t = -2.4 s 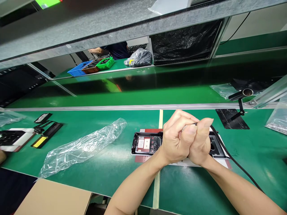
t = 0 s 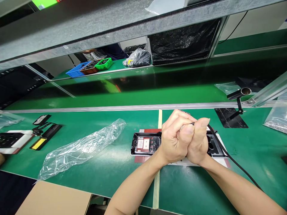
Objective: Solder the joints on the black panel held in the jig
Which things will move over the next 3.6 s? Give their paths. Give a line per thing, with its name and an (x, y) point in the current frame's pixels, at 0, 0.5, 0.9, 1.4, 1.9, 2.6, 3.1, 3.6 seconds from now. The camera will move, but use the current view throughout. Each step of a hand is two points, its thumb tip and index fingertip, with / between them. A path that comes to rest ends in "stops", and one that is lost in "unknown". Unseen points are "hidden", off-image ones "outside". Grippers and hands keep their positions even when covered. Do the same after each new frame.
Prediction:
right hand: (188, 118)/(180, 137) (190, 118)/(182, 136) (186, 118)/(194, 138) (192, 119)/(183, 138) (194, 120)/(184, 139) (195, 122)/(184, 140) (196, 121)/(191, 140) (192, 120)/(190, 138)

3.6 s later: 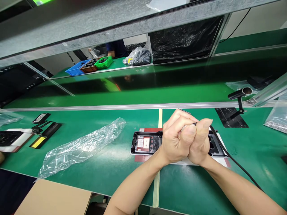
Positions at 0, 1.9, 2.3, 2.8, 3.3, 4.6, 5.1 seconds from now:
corded soldering iron with yellowish grip: (193, 133) (194, 130) (193, 127) (195, 131) (199, 131) stops
left hand: (197, 128)/(200, 130) (196, 127)/(200, 129) (203, 137)/(199, 106) (160, 131)/(160, 127) (163, 132)/(162, 132) stops
right hand: (192, 119)/(190, 138) (202, 121)/(190, 137) (215, 126)/(188, 135) (211, 117)/(195, 135) (218, 112)/(202, 135) (212, 114)/(201, 136) (215, 114)/(203, 137)

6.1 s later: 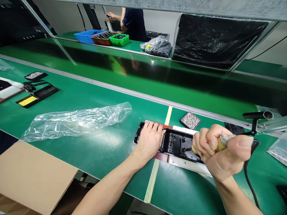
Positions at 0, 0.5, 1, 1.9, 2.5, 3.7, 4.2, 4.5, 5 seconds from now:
corded soldering iron with yellowish grip: (217, 143) (218, 143) (217, 144) (214, 143) (213, 142) (211, 143) (211, 145) stops
right hand: (245, 131)/(215, 150) (248, 133)/(216, 151) (244, 131)/(215, 151) (240, 130)/(211, 149) (233, 128)/(210, 147) (222, 121)/(212, 145) (222, 124)/(212, 149) (221, 125)/(211, 148) (216, 129)/(211, 150)

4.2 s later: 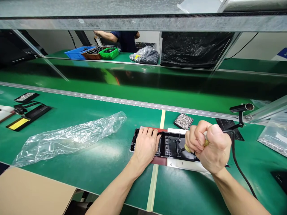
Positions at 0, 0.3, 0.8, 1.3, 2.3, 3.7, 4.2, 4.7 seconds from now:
corded soldering iron with yellowish grip: (202, 142) (202, 142) (201, 143) (205, 142) (211, 129) hidden hidden (183, 124)
right hand: (207, 121)/(204, 145) (207, 121)/(204, 145) (204, 126)/(203, 147) (205, 130)/(204, 149) (226, 106)/(212, 131) unknown

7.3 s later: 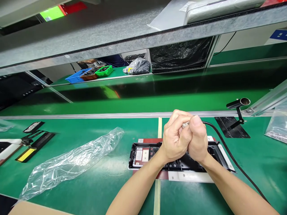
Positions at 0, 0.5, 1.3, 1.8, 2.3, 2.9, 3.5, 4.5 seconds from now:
right hand: (192, 116)/(182, 132) (191, 116)/(182, 133) (191, 116)/(184, 135) (192, 115)/(187, 135) (191, 116)/(182, 133) stops

